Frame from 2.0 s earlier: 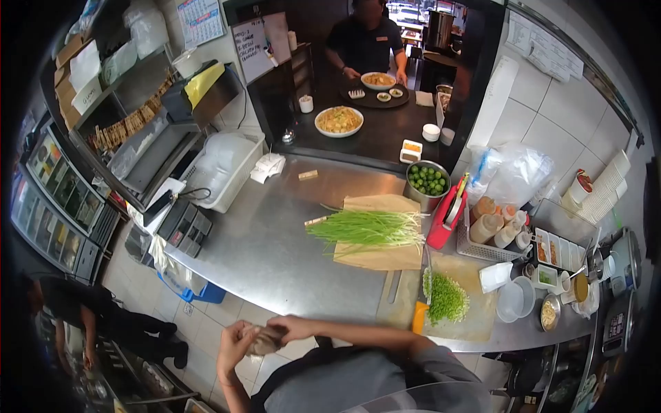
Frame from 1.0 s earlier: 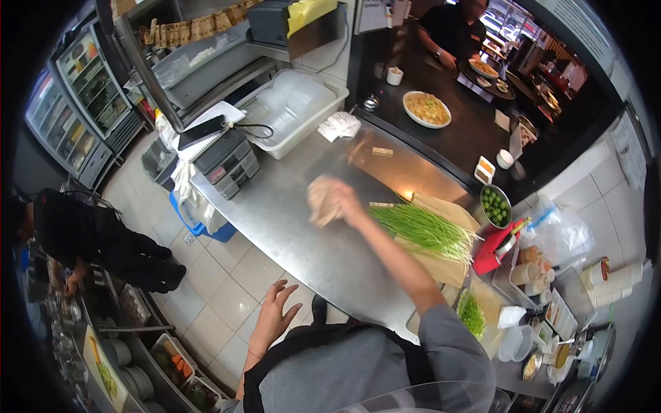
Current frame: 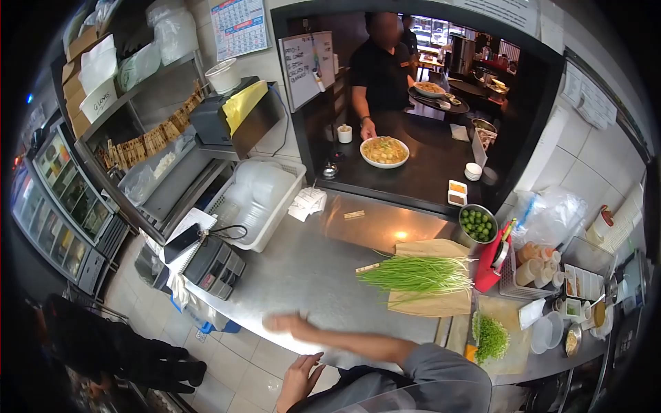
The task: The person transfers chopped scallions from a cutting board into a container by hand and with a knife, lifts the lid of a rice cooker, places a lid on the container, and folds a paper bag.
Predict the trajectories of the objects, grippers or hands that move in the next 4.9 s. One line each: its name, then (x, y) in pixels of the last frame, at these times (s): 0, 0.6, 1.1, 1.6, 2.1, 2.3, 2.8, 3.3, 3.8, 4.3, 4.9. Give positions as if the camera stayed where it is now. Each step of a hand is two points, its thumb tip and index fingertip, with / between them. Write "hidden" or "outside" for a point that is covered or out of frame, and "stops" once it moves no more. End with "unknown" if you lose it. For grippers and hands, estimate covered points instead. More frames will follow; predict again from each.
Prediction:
beige wiping cloth: (277, 323) (356, 363) (366, 362) (375, 361) (376, 344) stops
left hand: (323, 367)/(321, 356) (348, 366)/(346, 350) (385, 350)/(392, 339) (390, 339)/(390, 330) (411, 370)/(420, 338) outside outside outside (464, 393)/(486, 392) (456, 388)/(450, 388) (461, 390)/(464, 387)
right hand: (277, 324)/(270, 319) (350, 363)/(346, 357) (371, 355)/(370, 344) (363, 343)/(360, 333) (389, 374)/(384, 351) (382, 400)/(371, 386) (412, 399)/(407, 389) (422, 380)/(417, 372) (421, 372)/(413, 359) (413, 351)/(412, 336) (440, 357)/(443, 340)

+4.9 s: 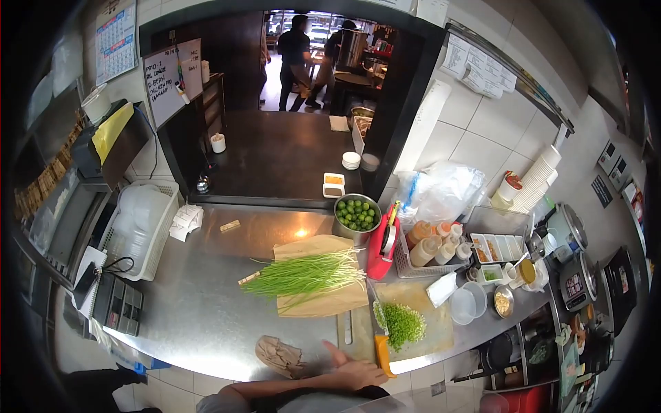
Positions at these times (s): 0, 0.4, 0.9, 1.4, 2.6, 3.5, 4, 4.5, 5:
white paper napkin: (442, 289) (442, 289) (442, 289) (448, 289) (440, 328) (351, 342) (354, 329) stops
orange-handled knife: (381, 333) (381, 333) (381, 333) (381, 333) (381, 333) (388, 332) (423, 335) (460, 325) (460, 320)
clear round plastic container: (464, 306) (464, 306) (464, 306) (471, 312) (449, 303) stops
round translucent plastic lid: (476, 299) (476, 299) (476, 299) (482, 312) (466, 308) stops
left hand: (376, 386)/(379, 382) (406, 411)/(419, 398) (408, 388)/(421, 380) (436, 297)/(440, 293) (409, 339)/(412, 333) (351, 337)/(347, 318) (404, 302)/(407, 286) (467, 280)/(461, 269) (474, 284)/(468, 273)
right hand: (341, 357)/(336, 340) (390, 369)/(398, 347) (465, 318)/(478, 310) (468, 331)/(473, 329) (446, 348)/(449, 341) (394, 358)/(401, 341) (434, 359)/(442, 344) (465, 344)/(474, 331) (468, 337)/(475, 323)

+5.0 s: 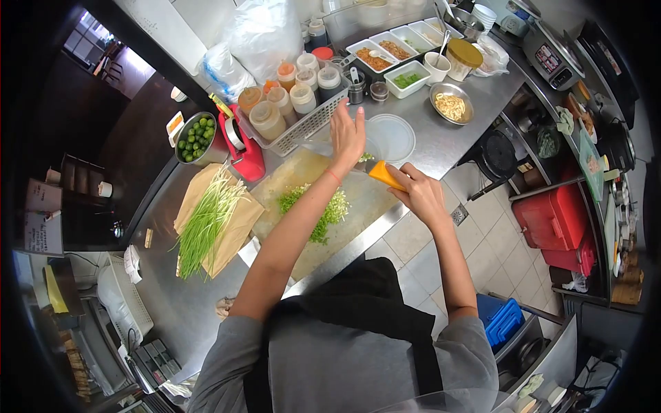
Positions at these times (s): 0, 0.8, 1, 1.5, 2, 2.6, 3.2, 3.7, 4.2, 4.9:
orange-handled knife: (374, 168) (366, 160) (370, 166) (363, 180) (386, 192) (390, 199) (371, 220) (346, 196) (345, 192) (342, 197)
clear round plastic container: (368, 148) (368, 148) (368, 148) (368, 148) (368, 148) (368, 148) (368, 148) (368, 148) (368, 148) (352, 140)
left hand: (361, 111)/(347, 101) (378, 113)/(367, 99) (392, 114)/(379, 99) (385, 86)/(377, 80) (326, 64)/(353, 66) (319, 93)/(343, 86) (281, 164)/(292, 159) (278, 199)/(281, 194) (278, 212)/(281, 205) (286, 193)/(287, 187)
right hand: (395, 191)/(391, 167) (394, 184)/(389, 161) (394, 184)/(388, 161) (388, 196)/(386, 173) (403, 218)/(407, 200) (405, 231)/(403, 222) (391, 240)/(394, 223) (373, 211)/(373, 194) (378, 207)/(374, 191) (362, 170)/(362, 166)

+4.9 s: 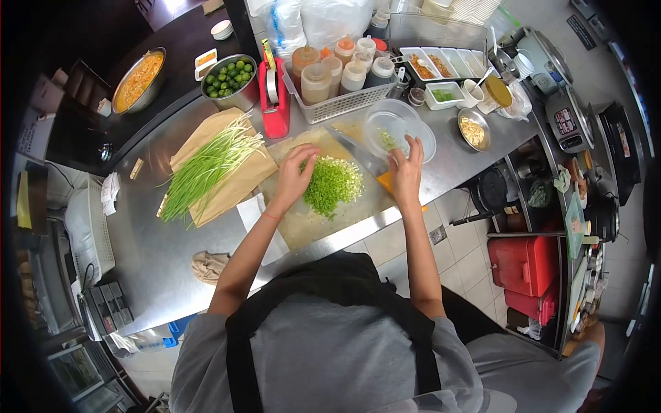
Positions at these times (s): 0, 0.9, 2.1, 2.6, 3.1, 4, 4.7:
clear round plastic container: (391, 129) (365, 132) stops
chopped scallions: (333, 184) (332, 186) (318, 172) (368, 120) (362, 134) stops
left hand: (315, 157)/(317, 152) (323, 163)/(325, 155) (300, 153)/(313, 152) (351, 97)/(363, 98) (348, 96)/(360, 98) (338, 212)/(309, 162) (314, 178)/(312, 163)
right hand: (392, 159)/(394, 155) (357, 179)/(359, 168) (338, 150)/(325, 151) (394, 105)/(376, 101) (395, 107)/(384, 101) (316, 170)/(311, 162) (334, 179)/(332, 167)

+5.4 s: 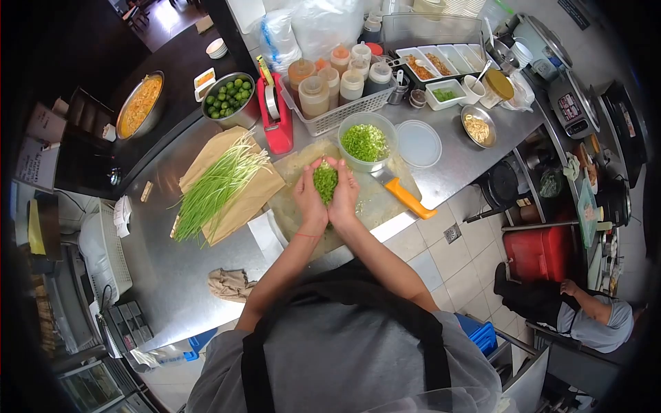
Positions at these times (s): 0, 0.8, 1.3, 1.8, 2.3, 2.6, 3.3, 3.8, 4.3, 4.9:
chopped scallions: (325, 182) (366, 142) (366, 142) (366, 142) (366, 142) (366, 142) (350, 144) (362, 142) stops
left hand: (308, 165)/(321, 160) (349, 107)/(358, 111) (310, 127)/(336, 124) (349, 229)/(310, 187) (335, 200)/(313, 171) (317, 197)/(313, 179) (333, 132)/(345, 121) (364, 103)/(369, 107) (373, 109)/(376, 108) (368, 105)/(374, 111)
right hand: (344, 161)/(329, 159) (379, 117)/(373, 112) (355, 143)/(339, 134) (317, 166)/(316, 157) (351, 184)/(341, 184) (342, 191)/(336, 180) (378, 133)/(357, 120) (392, 109)/(371, 103) (397, 105)/(384, 94) (412, 97)/(402, 78)

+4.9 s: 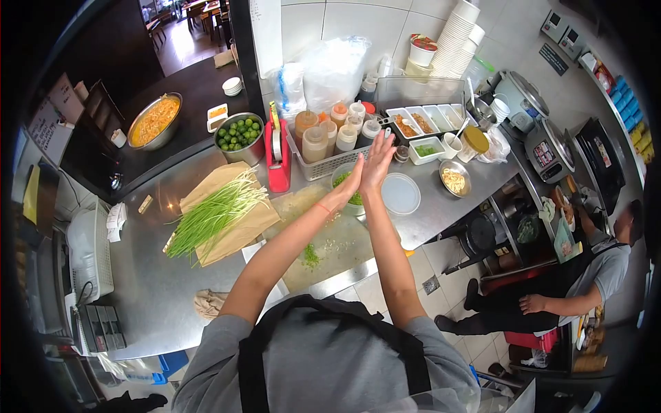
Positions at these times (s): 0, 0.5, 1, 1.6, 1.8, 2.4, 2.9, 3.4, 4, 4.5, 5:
left hand: (360, 155)/(364, 161) (354, 145)/(365, 165) (357, 141)/(367, 146) (352, 149)/(368, 151) (360, 161)/(370, 159) (349, 149)/(361, 164) (359, 142)/(373, 155) (435, 204)/(440, 199) (492, 240)/(498, 250) (514, 204)/(520, 214) (525, 177)/(522, 169)
right hand: (395, 149)/(389, 134) (370, 171)/(366, 162) (379, 172)/(370, 169) (374, 166)/(361, 160) (379, 159)/(368, 156) (368, 176)/(356, 173) (367, 159)/(362, 156) (481, 197)/(456, 174) (501, 265)/(508, 243) (507, 231)/(516, 215) (553, 152)/(553, 146)

